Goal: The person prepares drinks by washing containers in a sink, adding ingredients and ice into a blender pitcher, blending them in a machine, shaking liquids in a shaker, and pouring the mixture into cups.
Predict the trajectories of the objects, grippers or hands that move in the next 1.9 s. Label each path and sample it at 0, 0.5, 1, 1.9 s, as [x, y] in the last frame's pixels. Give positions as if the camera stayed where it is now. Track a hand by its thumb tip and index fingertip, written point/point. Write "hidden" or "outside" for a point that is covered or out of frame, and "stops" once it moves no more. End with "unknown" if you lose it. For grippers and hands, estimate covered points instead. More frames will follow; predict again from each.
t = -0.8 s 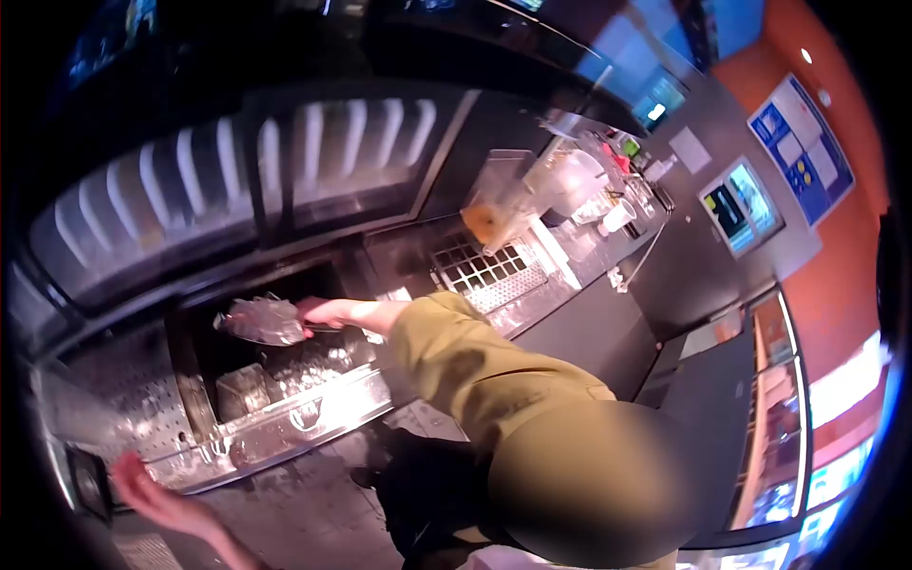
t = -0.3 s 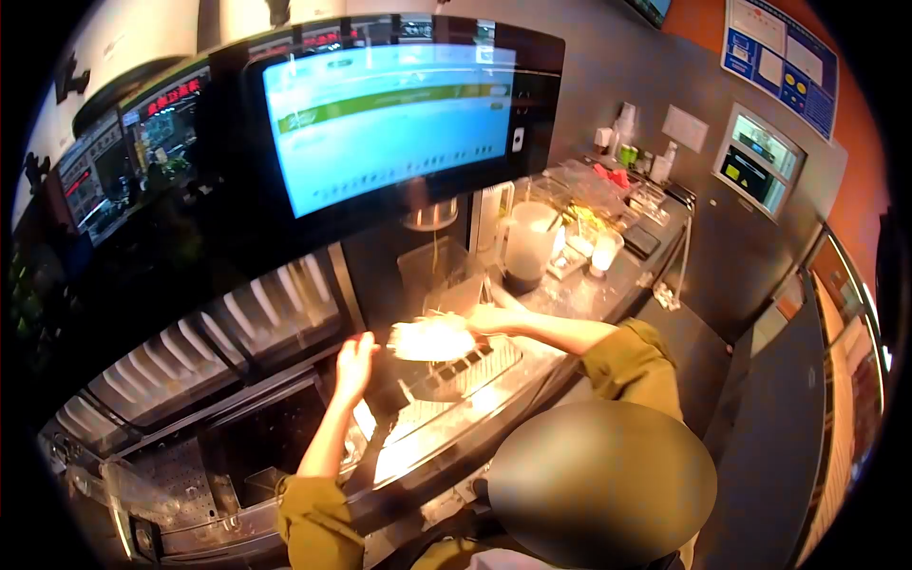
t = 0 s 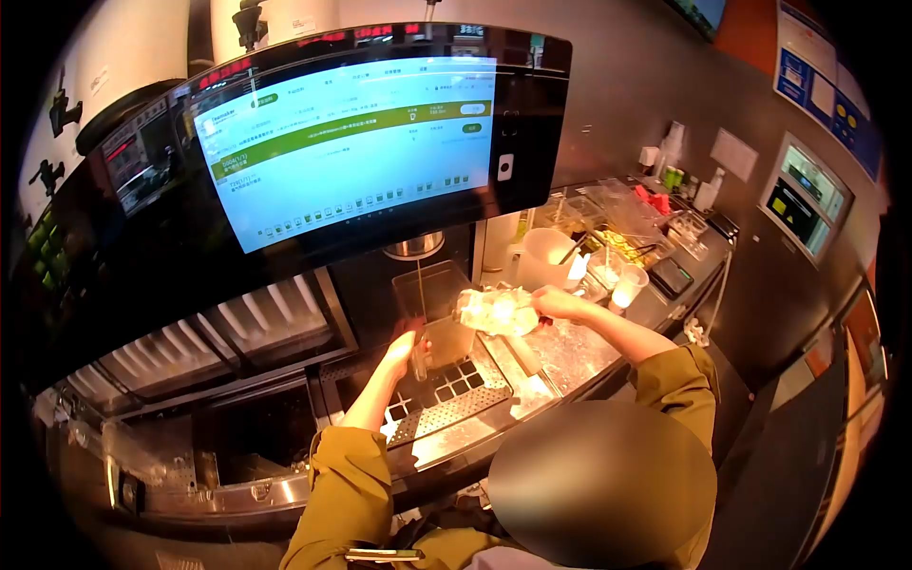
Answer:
metal ice scoop: [500, 311] [500, 292] [450, 310] hidden
clear blender pitcher: [433, 313] [435, 316] [428, 340] [143, 491]
left hand: [419, 317]/[423, 324] [411, 321]/[420, 328] [395, 353]/[397, 340] [141, 520]/[143, 518]
right hand: [533, 305]/[534, 316] [527, 280]/[532, 291] [485, 272]/[494, 266] [299, 446]/[302, 445]

